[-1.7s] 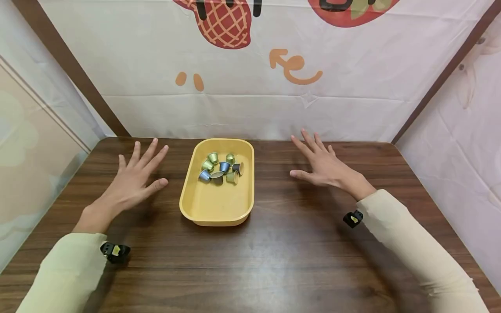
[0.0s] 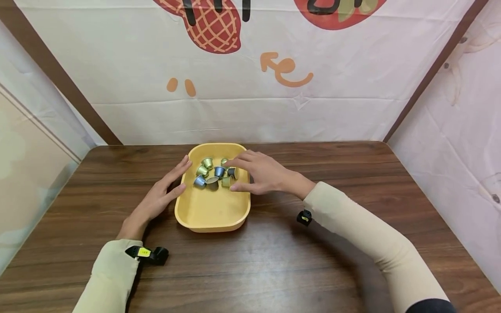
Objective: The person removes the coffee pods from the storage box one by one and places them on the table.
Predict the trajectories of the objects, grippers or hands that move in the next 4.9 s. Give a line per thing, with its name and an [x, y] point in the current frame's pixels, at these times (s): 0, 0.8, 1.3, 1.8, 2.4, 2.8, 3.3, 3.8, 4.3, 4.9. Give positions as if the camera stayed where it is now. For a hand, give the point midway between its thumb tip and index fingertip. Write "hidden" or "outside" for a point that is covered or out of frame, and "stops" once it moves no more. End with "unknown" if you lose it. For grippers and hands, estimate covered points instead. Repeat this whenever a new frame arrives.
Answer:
black coffee pod: [212, 183] [212, 183] [212, 183] [212, 184] [214, 186] [215, 177] [219, 165] [225, 161] [243, 147] [256, 145]
right hand: [218, 177] [204, 185] [201, 188] [201, 190] [202, 191] [202, 181] [204, 170] [210, 164] [229, 148] [242, 147]

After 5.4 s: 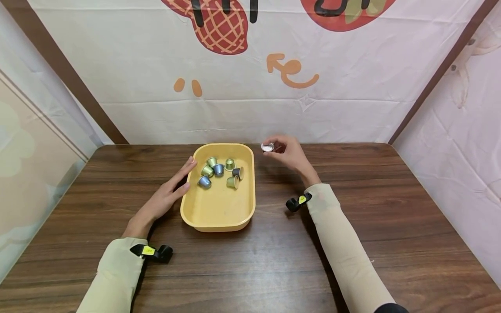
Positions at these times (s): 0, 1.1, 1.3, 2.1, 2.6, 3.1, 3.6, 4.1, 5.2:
olive green coffee pod: [232, 183] [232, 183] [232, 183] [232, 183] [232, 183] [232, 183] [232, 183] [232, 183] [223, 187]
right hand: [254, 150] [255, 159] [256, 159] [257, 157] [259, 145] [240, 153] [221, 176] [217, 182] [209, 189]

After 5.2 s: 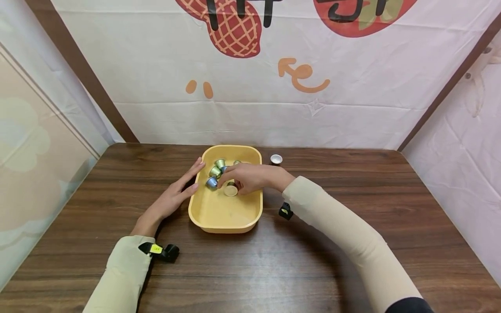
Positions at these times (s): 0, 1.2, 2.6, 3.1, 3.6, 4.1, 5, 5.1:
olive green coffee pod: [231, 189] [226, 191] [243, 160] [262, 151] [283, 152] [292, 154] [291, 162] [291, 162]
right hand: [217, 190] [215, 194] [231, 164] [249, 154] [271, 153] [279, 155] [278, 162] [278, 161]

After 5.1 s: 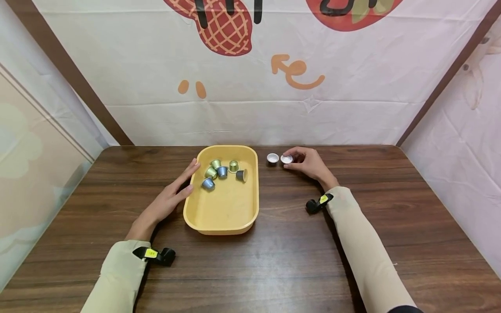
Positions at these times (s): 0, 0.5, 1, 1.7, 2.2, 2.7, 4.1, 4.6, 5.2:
black coffee pod: [241, 176] [241, 176] [241, 176] [241, 176] [241, 176] [241, 176] [239, 177] [229, 179] [229, 179]
right hand: [274, 161] [274, 161] [277, 157] [274, 147] [257, 153] [230, 173] [223, 179] [219, 183] [215, 183]

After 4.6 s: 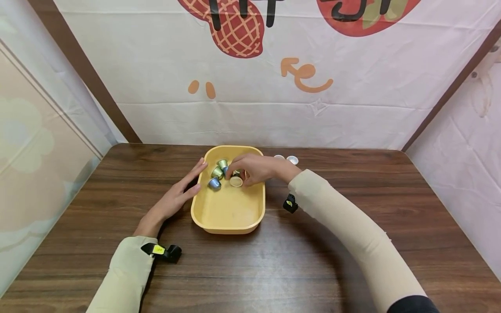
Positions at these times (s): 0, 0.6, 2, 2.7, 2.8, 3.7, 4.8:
black coffee pod: [236, 179] [236, 179] [236, 170] [263, 151] [267, 151] [299, 152] [307, 162]
right hand: [226, 183] [222, 182] [224, 172] [251, 153] [254, 152] [284, 153] [294, 162]

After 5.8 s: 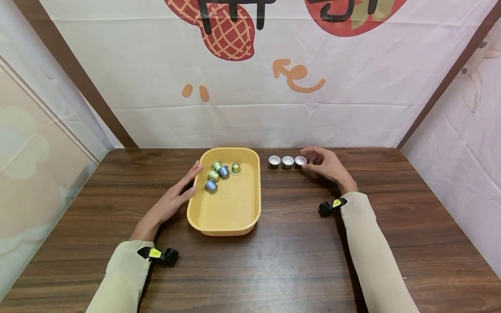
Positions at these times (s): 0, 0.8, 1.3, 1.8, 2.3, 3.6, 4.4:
right hand: [293, 159] [278, 149] [247, 154] [231, 164] [226, 169] [226, 175] [224, 170]

